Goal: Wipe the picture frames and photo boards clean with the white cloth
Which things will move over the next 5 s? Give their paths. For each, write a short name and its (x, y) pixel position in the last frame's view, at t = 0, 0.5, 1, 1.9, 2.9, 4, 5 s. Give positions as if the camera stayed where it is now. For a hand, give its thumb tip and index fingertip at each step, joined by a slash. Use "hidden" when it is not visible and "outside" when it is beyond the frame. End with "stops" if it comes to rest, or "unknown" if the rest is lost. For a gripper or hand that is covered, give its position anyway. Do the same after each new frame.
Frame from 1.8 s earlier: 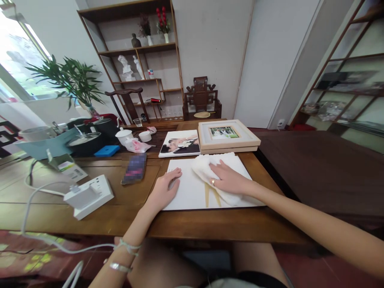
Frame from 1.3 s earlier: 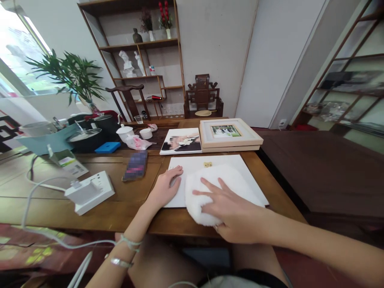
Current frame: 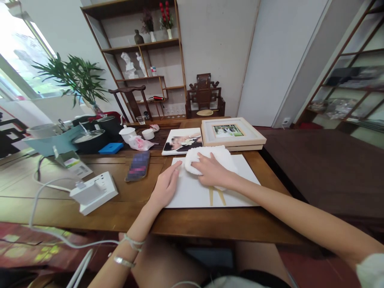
white cloth: (209, 162) (211, 186) (193, 162) (266, 136) (244, 161) (226, 173) (217, 189)
left hand: (178, 171)/(183, 163) (178, 172)/(187, 172) (179, 172)/(187, 176) (181, 172)/(189, 176) (183, 173)/(189, 175) (182, 173)/(188, 175) (179, 171)/(184, 169)
right hand: (202, 177)/(190, 171) (221, 212)/(210, 214) (183, 168)/(181, 164) (272, 154)/(268, 155) (228, 178)/(226, 174) (211, 193)/(204, 189) (211, 225)/(201, 221)

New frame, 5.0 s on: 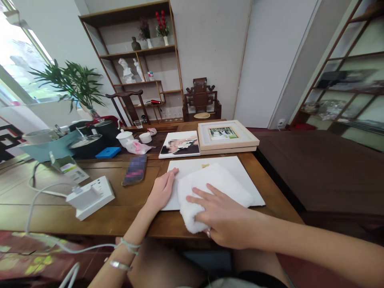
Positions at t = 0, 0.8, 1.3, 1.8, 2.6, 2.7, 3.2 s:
white cloth: (211, 190) (212, 183) (187, 163) (238, 165) (237, 177) stops
left hand: (175, 174)/(180, 171) (178, 176)/(185, 176) (181, 179)/(186, 179) (171, 178)/(170, 171) (176, 173)/(173, 176) (176, 171)/(173, 173) (169, 165)/(168, 170)
right hand: (206, 225)/(196, 222) (207, 207)/(202, 207) (173, 169)/(171, 169) (230, 169)/(229, 173) (216, 212)/(218, 197) (216, 210)/(218, 197) (217, 208)/(220, 200)

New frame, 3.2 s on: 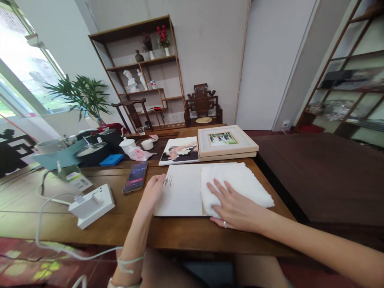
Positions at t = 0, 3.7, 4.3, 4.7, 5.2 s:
white cloth: (235, 186) (221, 171) stops
dark bridal photo board with white back and gold stand: (205, 190) (158, 191) (167, 161) (174, 161) (175, 162)
white photo board with couple portrait: (180, 150) (169, 138) (162, 131) (167, 141) (174, 145)
left hand: (166, 174)/(166, 178) (147, 198)/(144, 192) (162, 165)/(162, 163) (175, 162)/(168, 163) (180, 160)/(174, 158)
right hand: (213, 218)/(217, 209) (181, 141)/(172, 140) (181, 134)/(174, 134) (177, 147)/(171, 146) (182, 159)/(174, 152)

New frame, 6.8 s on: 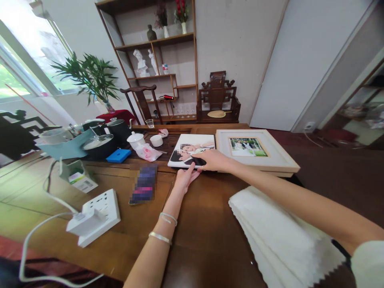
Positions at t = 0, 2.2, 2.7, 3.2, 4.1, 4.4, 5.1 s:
white cloth: (282, 236) (259, 213) (214, 207) (194, 216) (202, 238) (198, 242) (206, 208)
wooden picture frame with green garden wedding photo: (250, 147) hidden hidden hidden (282, 270) (285, 284) outside
left hand: (195, 162)/(196, 166) (252, 237)/(262, 233) (218, 222)/(223, 210) (200, 213)/(209, 203) (203, 222)/(209, 208) (202, 222)/(208, 206) (203, 201)/(209, 188)

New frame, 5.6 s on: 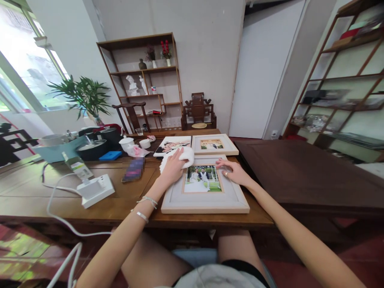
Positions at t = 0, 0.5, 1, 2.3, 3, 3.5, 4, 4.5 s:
white cloth: (178, 161) (176, 173) (176, 179) (174, 178) (175, 195) (178, 158) (191, 182) (189, 162)
left hand: (180, 167)/(188, 161) (181, 181)/(192, 181) (185, 188)/(194, 182) (186, 183)/(188, 181) (191, 203)/(195, 199) (186, 164)/(191, 160) (200, 193)/(201, 192) (190, 171)/(201, 163)
right hand: (225, 173)/(217, 169) (228, 171)/(218, 167) (225, 171)/(217, 167) (228, 186)/(215, 174) (225, 183)/(215, 172) stops

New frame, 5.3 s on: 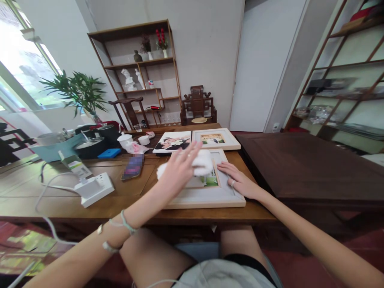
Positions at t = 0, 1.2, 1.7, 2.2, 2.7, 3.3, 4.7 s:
white cloth: (189, 167) (163, 162) (169, 151) (174, 156) (173, 155) (181, 166) (206, 153)
left hand: (191, 169)/(194, 169) (169, 162)/(172, 161) (168, 163)/(173, 160) (181, 162)/(183, 161) (177, 161)/(182, 161) (187, 172)/(196, 169) (215, 161)/(220, 161)

